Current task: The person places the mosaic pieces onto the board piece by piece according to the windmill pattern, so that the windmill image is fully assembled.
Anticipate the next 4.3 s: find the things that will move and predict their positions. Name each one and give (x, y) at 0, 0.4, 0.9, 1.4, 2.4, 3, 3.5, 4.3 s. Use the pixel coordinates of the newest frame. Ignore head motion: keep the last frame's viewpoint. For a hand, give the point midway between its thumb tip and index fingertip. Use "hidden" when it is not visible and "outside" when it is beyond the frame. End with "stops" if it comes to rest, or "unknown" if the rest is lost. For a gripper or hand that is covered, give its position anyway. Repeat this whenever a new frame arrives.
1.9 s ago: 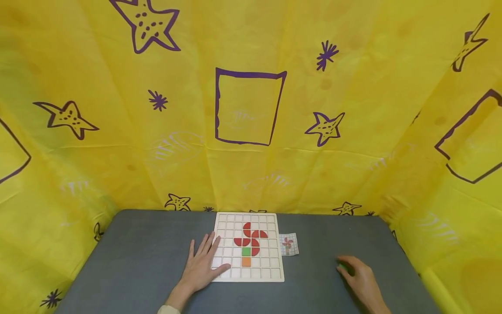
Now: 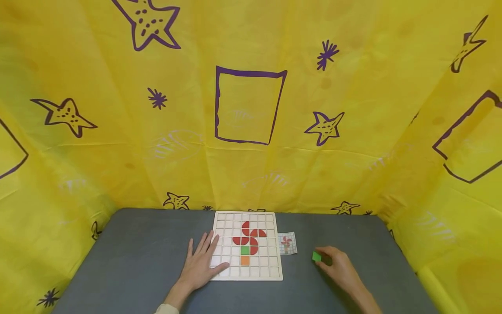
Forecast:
green square mosaic tile: (317, 256) (302, 256) (290, 254) (273, 257) (246, 271) stops
right hand: (315, 260) (300, 259) (286, 257) (269, 260) (241, 276) (239, 277) (239, 277) (249, 266)

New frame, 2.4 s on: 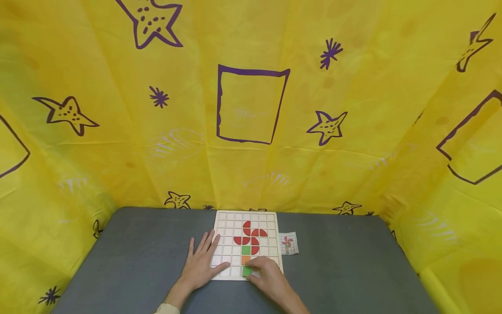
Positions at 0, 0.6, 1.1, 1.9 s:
right hand: (242, 276) (240, 277) (240, 276) (250, 266)

